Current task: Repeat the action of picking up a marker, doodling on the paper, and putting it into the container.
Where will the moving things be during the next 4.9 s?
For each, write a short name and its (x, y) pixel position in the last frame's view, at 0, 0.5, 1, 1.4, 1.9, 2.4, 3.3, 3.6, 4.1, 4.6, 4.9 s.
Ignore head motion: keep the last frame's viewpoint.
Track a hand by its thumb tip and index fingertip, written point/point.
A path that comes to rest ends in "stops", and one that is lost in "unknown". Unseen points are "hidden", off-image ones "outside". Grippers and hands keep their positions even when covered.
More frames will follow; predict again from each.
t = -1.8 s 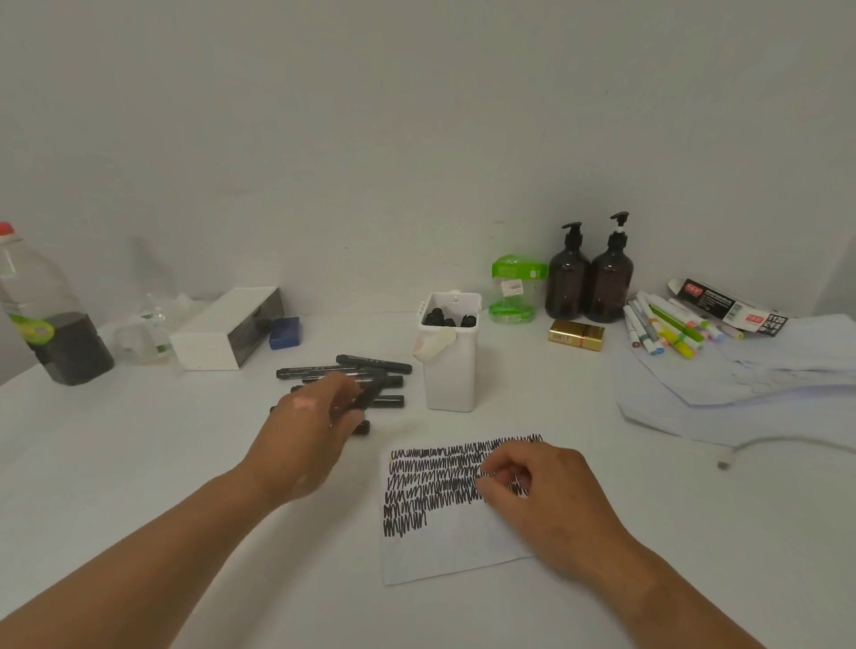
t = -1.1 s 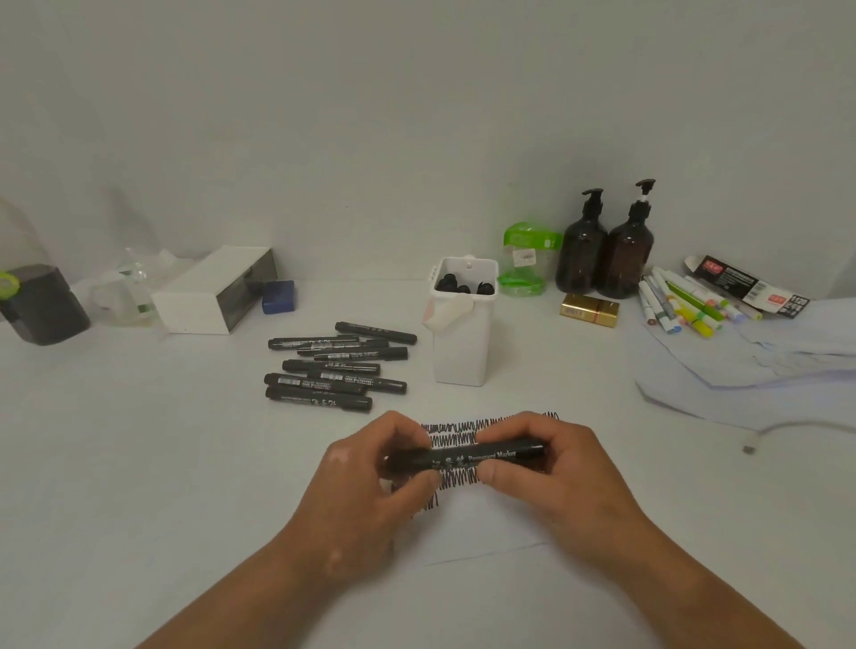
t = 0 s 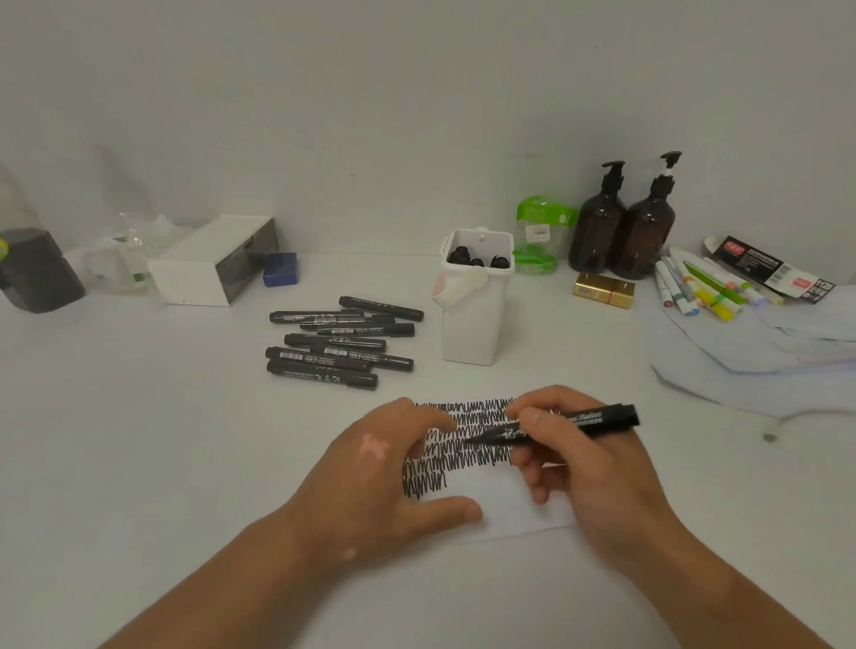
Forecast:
black permanent marker: (555, 427) (511, 451) (516, 447) (522, 449) (553, 403) (522, 413) (473, 433) (441, 410) (469, 437) (596, 209) (509, 183)
left hand: (486, 513)/(462, 430) (473, 528)/(462, 440) (472, 529)/(459, 439) (473, 529)/(458, 440) (388, 423)/(389, 400) (414, 419)/(423, 420) (428, 426)/(407, 439) (429, 421)/(434, 397) (463, 455)/(476, 433) (388, 400)/(394, 401) (392, 404)/(397, 408)
right hand: (525, 419)/(507, 423) (473, 457)/(468, 451) (477, 458)/(476, 458) (483, 458)/(484, 459) (548, 401)/(527, 395) (539, 403)/(527, 411) (486, 430)/(490, 437) (488, 431)/(490, 439) (486, 445)/(472, 407) (650, 166)/(638, 162) (521, 137)/(521, 126)

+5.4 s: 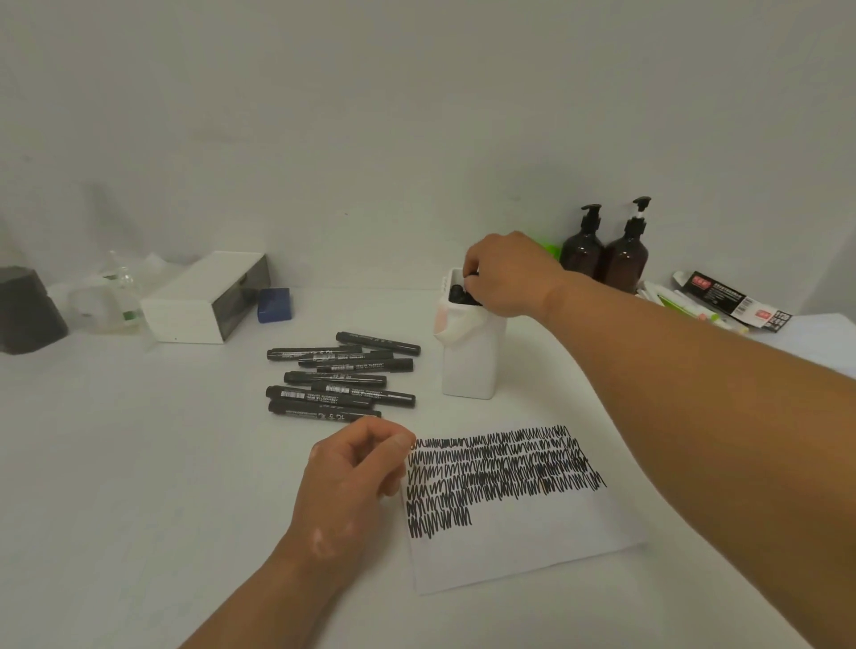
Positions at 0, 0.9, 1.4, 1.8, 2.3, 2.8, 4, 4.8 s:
black permanent marker: (324, 412) (324, 412) (324, 412) (325, 421) (474, 461) (507, 476) (590, 458) (541, 485)
left hand: (409, 441)/(409, 449) (416, 446)/(415, 453) (337, 429)/(356, 401) (342, 422)/(348, 407) (461, 444)/(456, 408) (471, 488)/(496, 461) (501, 534)/(471, 458) (500, 555)/(476, 472)
right hand: (478, 274)/(475, 279) (522, 455)/(532, 471) (527, 463)/(538, 479) (534, 456)/(545, 473) (511, 492)/(513, 473) (517, 488)/(515, 458) (555, 456)/(556, 458) (500, 494)/(498, 487)

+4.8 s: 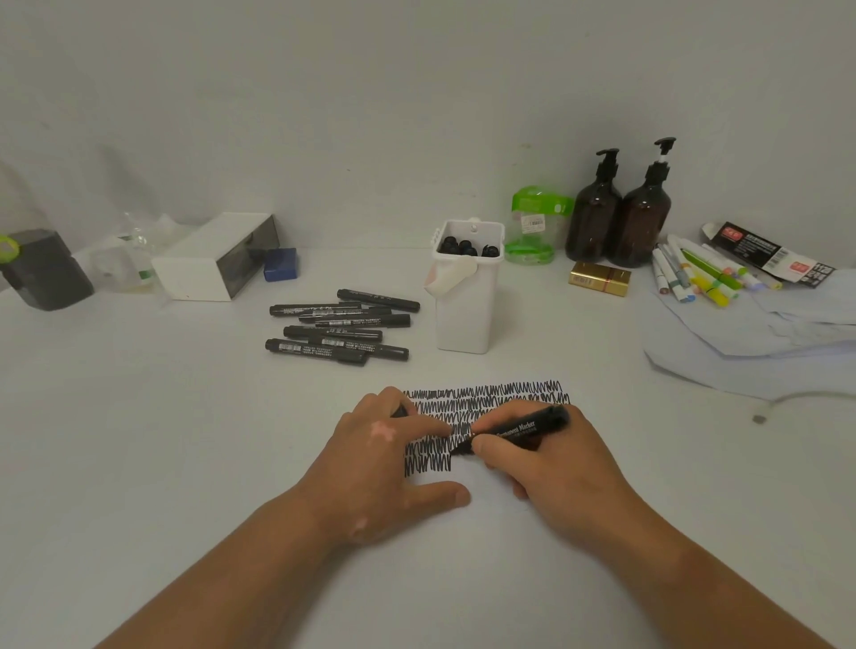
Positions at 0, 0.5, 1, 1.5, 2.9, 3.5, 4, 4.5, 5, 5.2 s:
black permanent marker: (514, 431) (520, 428) (556, 388) (534, 385) (444, 386) (459, 409) (552, 180) (474, 224) (478, 244) hidden
left hand: (470, 496)/(458, 421) (472, 495)/(458, 420) (394, 416)/(404, 369) (415, 393)/(423, 387) (441, 404)/(450, 384) (451, 427)/(454, 410) (372, 369)/(379, 368) stops
right hand: (476, 440)/(472, 433) (484, 435)/(481, 430) (527, 390)/(532, 389) (551, 376)/(539, 380) (497, 405)/(495, 407) (507, 392)/(502, 388) (588, 144)/(589, 139) (481, 198)/(469, 201) (483, 216)/(484, 237) (492, 208)/(485, 215)

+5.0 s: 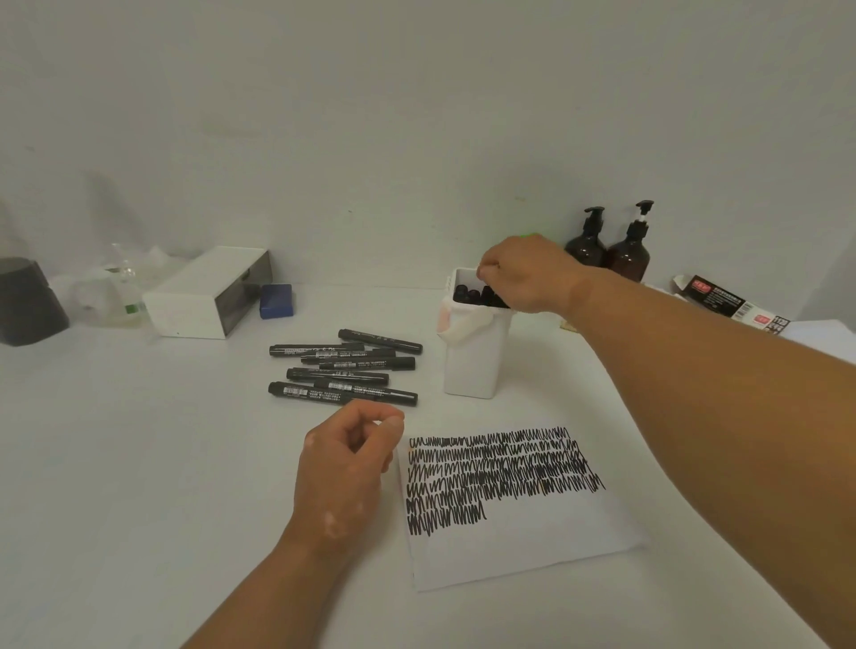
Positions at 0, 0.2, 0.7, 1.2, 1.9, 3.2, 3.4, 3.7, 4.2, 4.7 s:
black permanent marker: (320, 395) (320, 395) (320, 395) (317, 399) (475, 447) (537, 477) (579, 452) (551, 473) (549, 473) (553, 466)
left hand: (396, 419)/(403, 422) (397, 419)/(402, 422) (405, 436)/(410, 429) (323, 408)/(334, 382) (469, 449)/(456, 414) (535, 510)/(512, 489) (513, 534)/(485, 450) (509, 547)/(485, 470) stops
right hand: (495, 267)/(493, 286) (512, 264)/(506, 270) (533, 458)/(535, 457) (542, 451)/(544, 448) (514, 492)/(509, 461) (516, 472)/(524, 479) (556, 442)/(538, 445) (524, 491)/(512, 477) (517, 485)/(518, 479) (520, 474)/(524, 476)

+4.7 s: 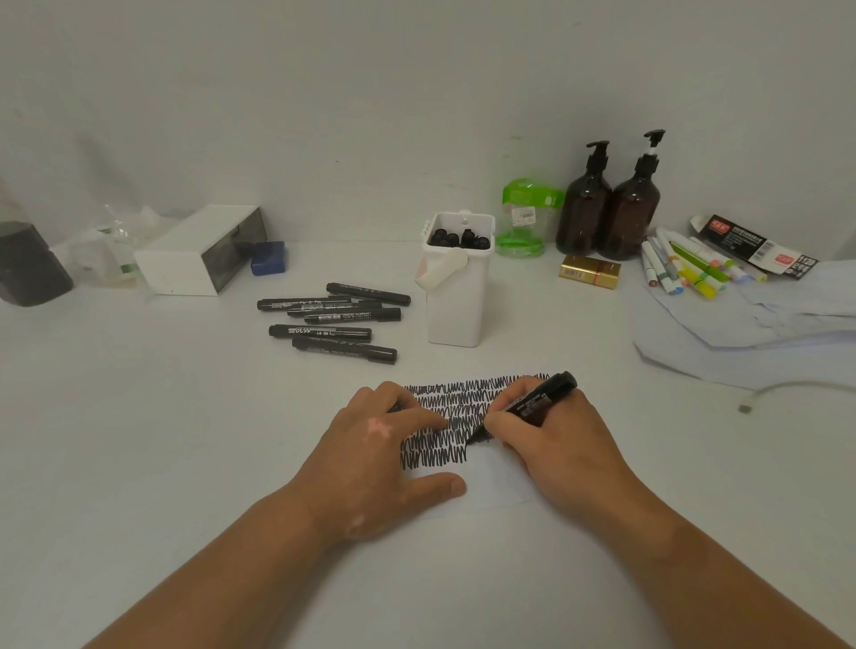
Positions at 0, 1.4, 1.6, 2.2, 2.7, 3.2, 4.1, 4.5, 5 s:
black permanent marker: (524, 408) (479, 404) (462, 411) (462, 395) (415, 399) (472, 387) (480, 204) (474, 234) hidden
left hand: (467, 483)/(455, 413) (426, 407)/(439, 396) (413, 385)/(412, 415) (427, 407)/(410, 399) (417, 380)/(431, 365) (427, 403)/(440, 413) (358, 367)/(368, 367) stops
right hand: (489, 416)/(492, 417) (496, 401)/(489, 399) (476, 406)/(478, 413) (488, 388)/(498, 405) (446, 425)/(445, 427) (507, 372)/(499, 372) (476, 183)/(489, 186) (464, 210)/(480, 206) (494, 183)/(494, 199)

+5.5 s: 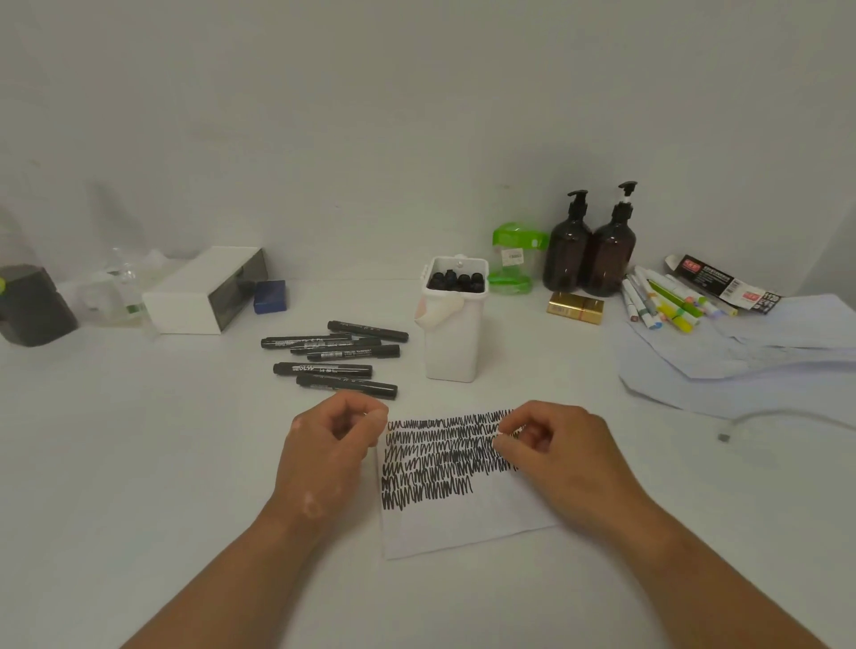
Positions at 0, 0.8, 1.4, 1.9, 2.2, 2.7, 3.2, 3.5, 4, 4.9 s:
black permanent marker: (346, 385) (343, 389) (443, 450) (476, 447) (483, 450) (484, 451) (503, 436) (527, 424) (518, 450) (522, 445)
left hand: (383, 416)/(387, 416) (372, 388)/(384, 377) (404, 438)/(410, 425) (455, 463)/(472, 449) (479, 459)/(478, 478) (482, 463)/(465, 482) (490, 482)/(469, 448) (485, 529)/(462, 442) (463, 528)/(444, 444) (463, 525)/(443, 442)
right hand: (497, 442)/(501, 442) (490, 467)/(496, 461) (487, 480)/(468, 449) (469, 459)/(463, 443) (465, 454)/(463, 453) (463, 449)/(468, 457) (491, 432)/(489, 439) (516, 428)/(498, 428) (475, 465)/(474, 460) (480, 456)/(484, 455)

